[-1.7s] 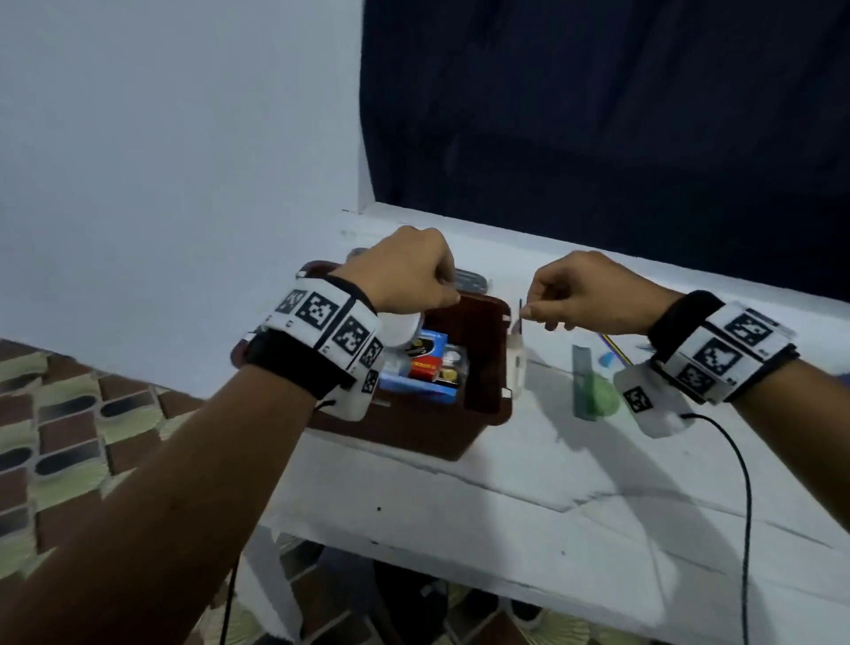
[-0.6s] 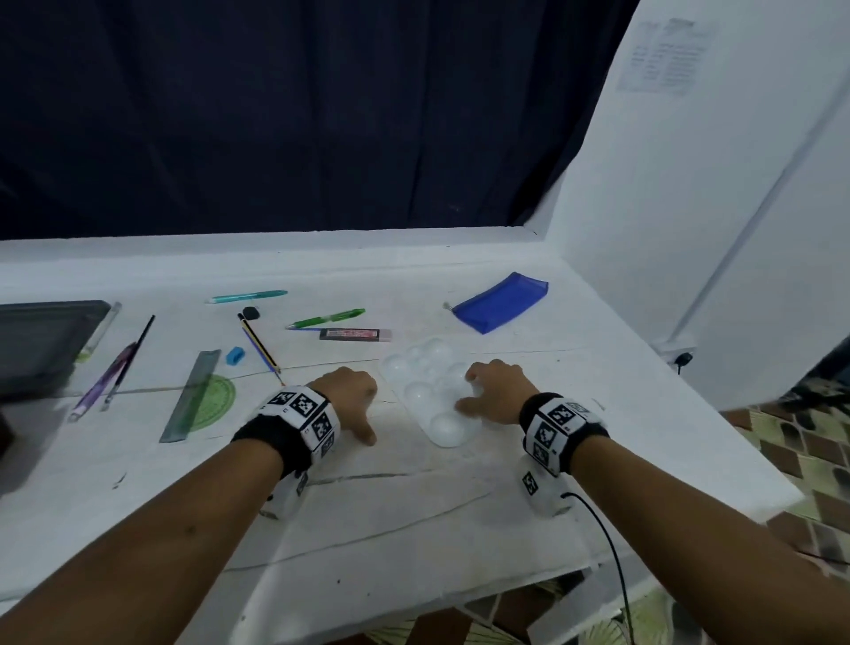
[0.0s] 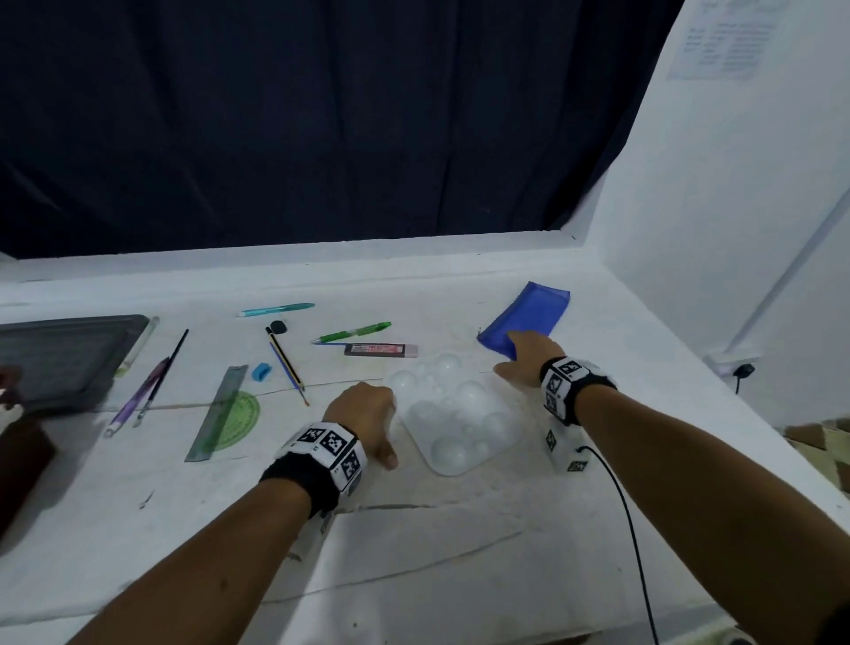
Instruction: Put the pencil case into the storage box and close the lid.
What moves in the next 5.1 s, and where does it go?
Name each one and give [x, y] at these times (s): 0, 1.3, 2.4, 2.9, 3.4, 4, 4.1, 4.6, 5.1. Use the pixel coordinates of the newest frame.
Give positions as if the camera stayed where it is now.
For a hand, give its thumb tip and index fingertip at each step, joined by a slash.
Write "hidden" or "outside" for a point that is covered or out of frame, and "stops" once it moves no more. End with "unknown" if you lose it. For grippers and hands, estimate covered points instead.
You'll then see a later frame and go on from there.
blue mesh pencil case: [525, 319] [388, 430] [55, 477] [49, 462] [53, 453] [57, 463] [64, 458] [85, 429] [142, 389]
pale white-green pen: [137, 346] [137, 346] [137, 346] [137, 346] [127, 368] [155, 390] [162, 383] [192, 298] [265, 307]
left hand: [396, 464]/[389, 410] [379, 420]/[380, 431] [97, 454]/[84, 422] [125, 445]/[117, 427] [128, 447]/[126, 429] [132, 455]/[131, 436] [134, 450]/[134, 433] [155, 418]/[156, 399] [189, 388]/[197, 371]
right hand: [496, 365]/[511, 335] [398, 466]/[400, 437] [174, 437]/[165, 451] [153, 366]/[150, 367] [147, 352]/[119, 359] [137, 372]/[170, 374] [145, 369]/[170, 363] [216, 310]/[220, 313] [289, 312]/[291, 311]

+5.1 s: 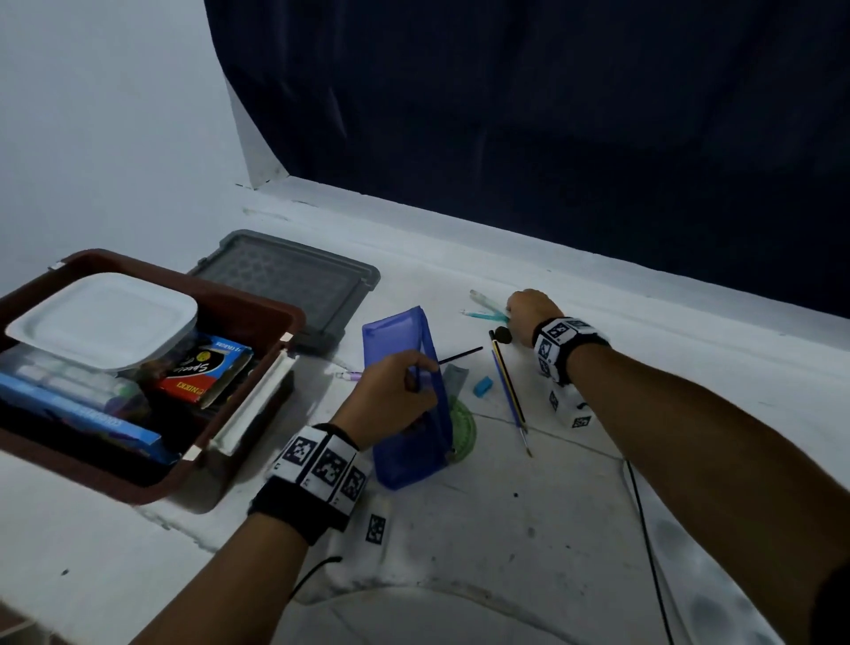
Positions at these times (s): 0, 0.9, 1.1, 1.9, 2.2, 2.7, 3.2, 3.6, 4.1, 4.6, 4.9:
blue mesh pencil case: [409, 396] [607, 461] [648, 481] [623, 468] [607, 455] [556, 452] [511, 448] [470, 440] [444, 443] stops
pale white-green pen: [490, 305] [662, 401] [693, 448] [634, 457] [614, 460] [559, 440] [503, 434] [459, 425] hidden hidden hidden
turquoise pen: [489, 317] [665, 357] [692, 405] [629, 439] [607, 450] [551, 433] [495, 425] [450, 417] hidden hidden hidden
green pen: [598, 391] [598, 391] [598, 391] [598, 391] [598, 391] [598, 391] [576, 379] [564, 367] [513, 387] [507, 369] [517, 382]
yellow and black pencil: [510, 380] [510, 380] [510, 380] [510, 380] [510, 380] [510, 380] [510, 380] [510, 380] [517, 387] [524, 394] [528, 398]
left hand: [426, 390]/[436, 372] [607, 453]/[616, 426] [635, 467]/[666, 460] [625, 438]/[626, 414] [595, 428]/[593, 415] [519, 406]/[523, 398] [486, 395]/[489, 388] [442, 389]/[441, 381] [414, 405]/[414, 393] stops
right hand: [516, 322]/[516, 320] [653, 372]/[639, 374] [681, 430]/[673, 429] [653, 462]/[673, 479] [654, 451]/[654, 455] [596, 429]/[619, 443] [600, 378]/[590, 376] [595, 378]/[587, 374] [506, 382]/[514, 368] [514, 389]/[516, 365] [524, 396]/[529, 385]

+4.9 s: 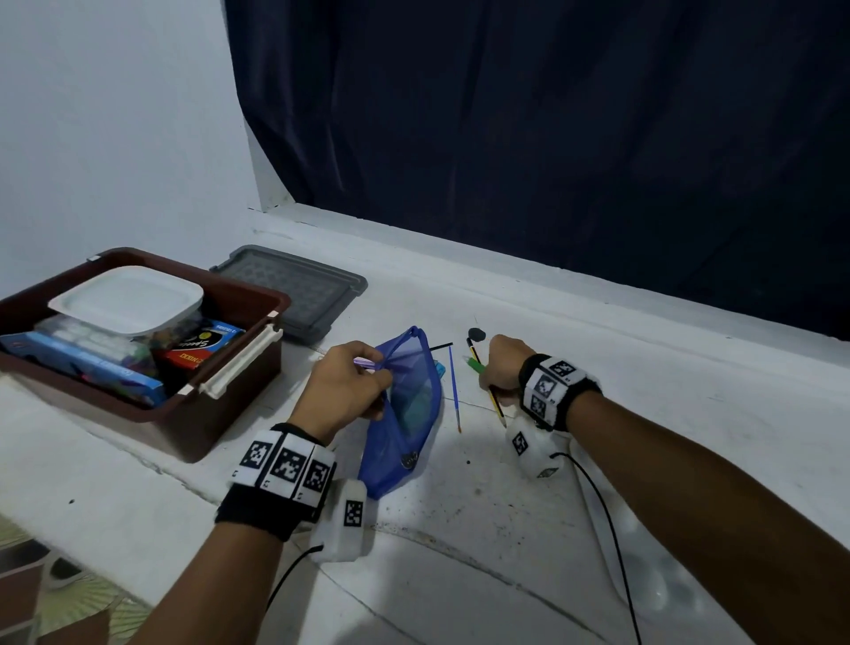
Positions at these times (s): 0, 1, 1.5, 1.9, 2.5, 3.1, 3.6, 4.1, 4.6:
blue mesh pencil case: [402, 412] [409, 422] [405, 427] [380, 415] [334, 435] [337, 436] [373, 408] [405, 418] [400, 416]
green pen: [478, 368] [471, 413] [411, 406] [364, 400] hidden hidden hidden hidden hidden
yellow and black pencil: [486, 380] [444, 408] [403, 401] [371, 394] [316, 407] [316, 405] [358, 381] [401, 381] [403, 379]
purple pen: [364, 362] [364, 362] [364, 362] [366, 362] [369, 362] [372, 350] [418, 283] [429, 372] hidden
black paintbrush: [440, 347] [440, 347] [440, 347] hidden hidden [377, 358] [412, 311] [421, 374] [413, 394]
left hand: [384, 375]/[385, 366] [408, 385]/[403, 371] [409, 390]/[401, 376] [352, 378]/[350, 366] [306, 398]/[301, 382] [317, 397]/[311, 379] [353, 373]/[346, 362] [396, 376]/[392, 363] [400, 378]/[393, 363]
right hand: [485, 381]/[489, 371] [447, 406]/[446, 414] [421, 400]/[414, 405] [421, 338]/[416, 345] [379, 364]/[386, 364] [403, 353]/[399, 352] [410, 300]/[416, 309] [415, 382]/[422, 383] [407, 394]/[416, 401]

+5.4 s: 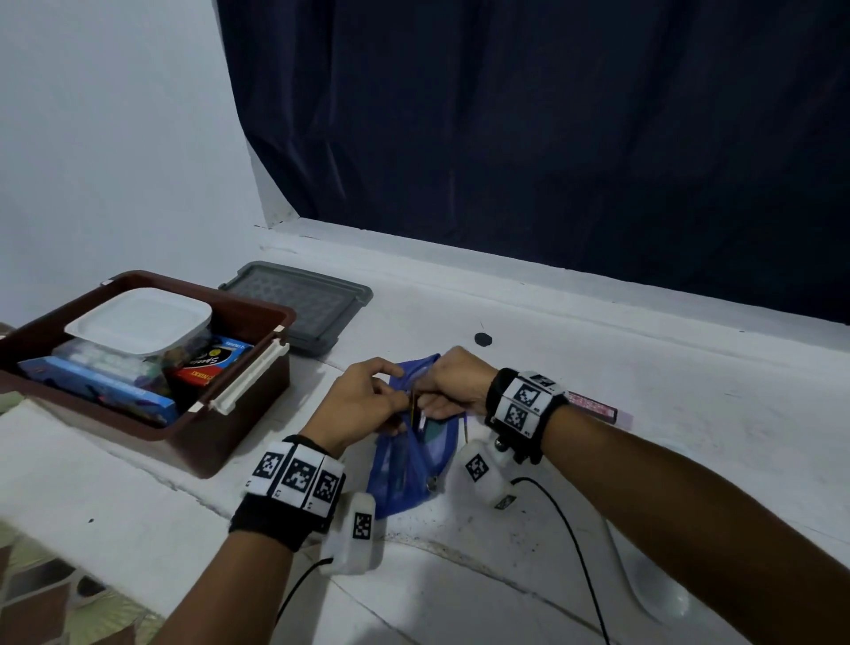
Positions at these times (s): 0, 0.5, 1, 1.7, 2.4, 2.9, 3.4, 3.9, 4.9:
blue mesh pencil case: [412, 438] [394, 420] [394, 421] [447, 417] [450, 417] [451, 420] [449, 424] [452, 422] [384, 403]
green pen: hidden [384, 401] [387, 401] [439, 391] [444, 392] hidden hidden hidden [376, 381]
yellow and black pencil: [397, 393] [391, 396] [393, 398] [448, 393] [451, 391] [451, 391] hidden hidden [384, 374]
purple pen: hidden [400, 406] [402, 407] [455, 402] [458, 401] hidden hidden hidden hidden
thin blue paintbrush: [466, 428] [457, 402] [462, 395] [534, 360] [519, 298] [498, 369] hidden hidden hidden
thin blue paintbrush: [528, 377] [528, 377] [528, 377] [528, 377] [519, 309] [488, 372] hidden hidden hidden
pink and black pencil lead case: [594, 407] [594, 407] [594, 407] [594, 407] [594, 407] [594, 407] [594, 407] [548, 400] [476, 389]
left hand: [405, 402]/[407, 382] [371, 381]/[372, 368] [378, 380]/[376, 369] [430, 377]/[432, 363] [437, 381]/[439, 368] [442, 382]/[443, 369] [445, 390]/[449, 370] [444, 388]/[446, 373] [360, 367]/[365, 351]
right hand: [416, 387]/[419, 397] [452, 391]/[463, 394] [455, 388]/[462, 387] [552, 373]/[548, 375] [533, 320]/[532, 325] [498, 353]/[499, 361] [455, 407]/[468, 405] [521, 382]/[525, 398] [460, 384]/[480, 389]

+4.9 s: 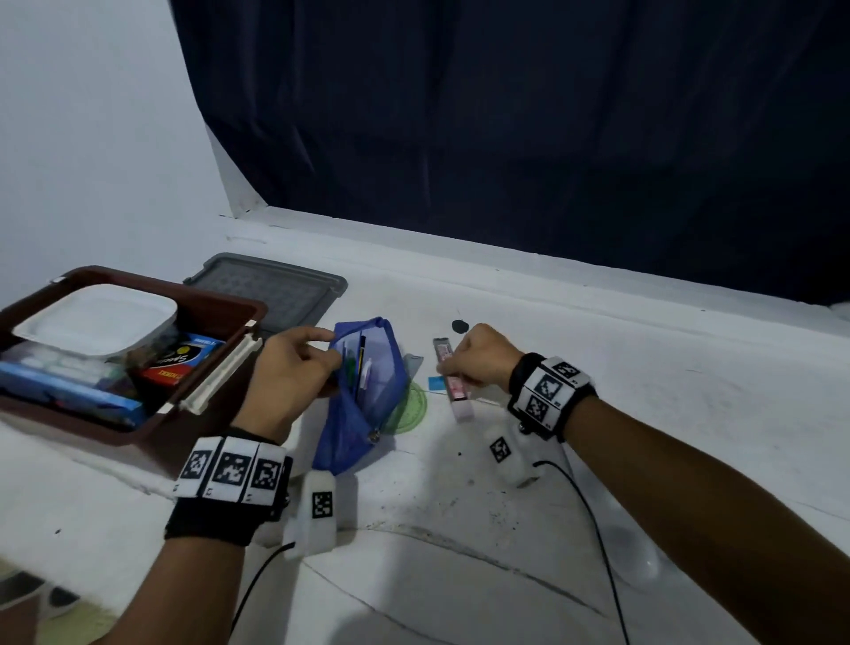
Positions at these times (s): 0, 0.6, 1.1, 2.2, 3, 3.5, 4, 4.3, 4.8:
blue mesh pencil case: [361, 394] [323, 425] [350, 417] [349, 424] [340, 441] [354, 431] [360, 412] [370, 390] [373, 388]
green pen: [352, 372] [317, 403] hidden hidden hidden hidden hidden hidden hidden
yellow and black pencil: [360, 364] [326, 397] hidden hidden hidden hidden hidden hidden hidden
pink and black pencil lead case: [452, 376] [358, 383] [395, 394] [372, 408] hidden hidden hidden hidden hidden
translucent gray ruler: [412, 366] [412, 366] [420, 415] [381, 399] hidden hidden hidden hidden hidden
small blue sharpener: [437, 383] [437, 383] [437, 383] [437, 383] [437, 383] [446, 359] [454, 339] [448, 321] [442, 324]
left hand: [335, 359]/[340, 342] [305, 383]/[307, 371] [336, 376]/[341, 364] [338, 384]/[346, 372] [340, 396]/[349, 378] [341, 395]/[350, 379] [344, 371]/[350, 360] [357, 354]/[362, 343] [356, 357]/[364, 346]
right hand: [437, 371]/[456, 375] [391, 393]/[395, 388] [418, 419]/[437, 402] [422, 403]/[434, 407] [360, 412]/[354, 425] [437, 389]/[446, 381] [461, 343]/[459, 349] [452, 323]/[452, 324] [445, 332]/[443, 330]

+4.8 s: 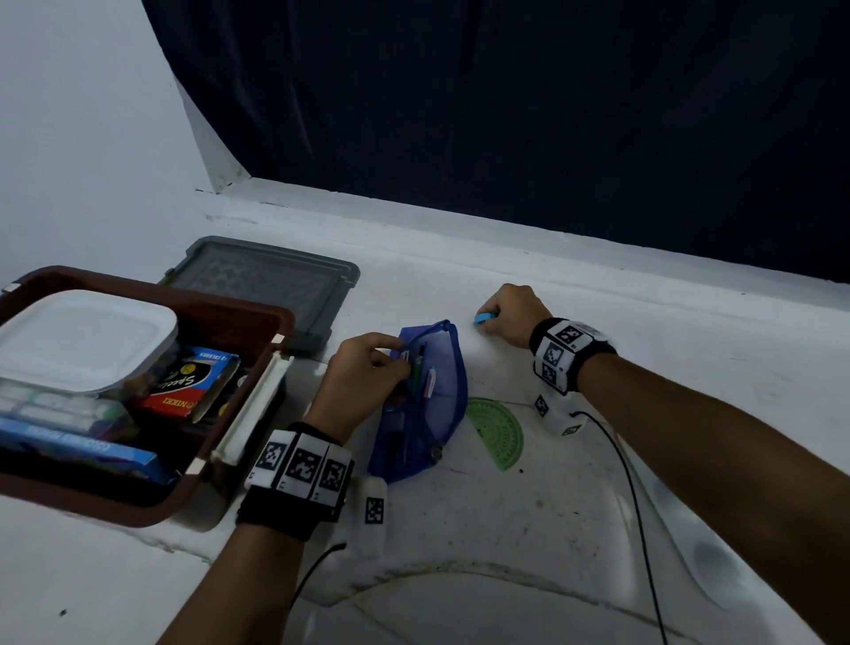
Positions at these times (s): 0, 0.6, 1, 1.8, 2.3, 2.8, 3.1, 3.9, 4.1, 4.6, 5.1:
blue mesh pencil case: [422, 400] [422, 406] [421, 403] [425, 408] [430, 414] [429, 412] [425, 414] [427, 416] [428, 413] [432, 390] [432, 359]
small blue sharpener: [483, 318] [425, 350] [430, 347] [435, 366] [442, 372] [441, 370] [441, 370] hidden hidden hidden hidden
small black eraser: hidden hidden [434, 357] [445, 384] [449, 388] [449, 387] hidden hidden hidden hidden hidden
green protractor: [497, 431] [497, 431] [497, 431] [499, 430] [503, 427] [489, 393] [444, 405] hidden hidden hidden hidden
left hand: [401, 365]/[407, 351] [406, 368]/[411, 350] [406, 368]/[410, 349] [413, 373]/[418, 356] [421, 378]/[426, 361] [424, 378]/[427, 359] [426, 377]/[428, 358] [403, 430]/[419, 408] [412, 469]/[424, 438] [447, 460]/[439, 428] [425, 361]/[436, 352]
right hand: [485, 326]/[481, 323] [431, 366]/[439, 372] [460, 350]/[449, 344] [479, 437]/[508, 423] [480, 432]/[508, 426] [498, 368]/[494, 374] [449, 386]/[448, 389] [441, 505]/[448, 488] [439, 476]/[441, 488] [453, 424]/[451, 438] [476, 337]/[476, 357]

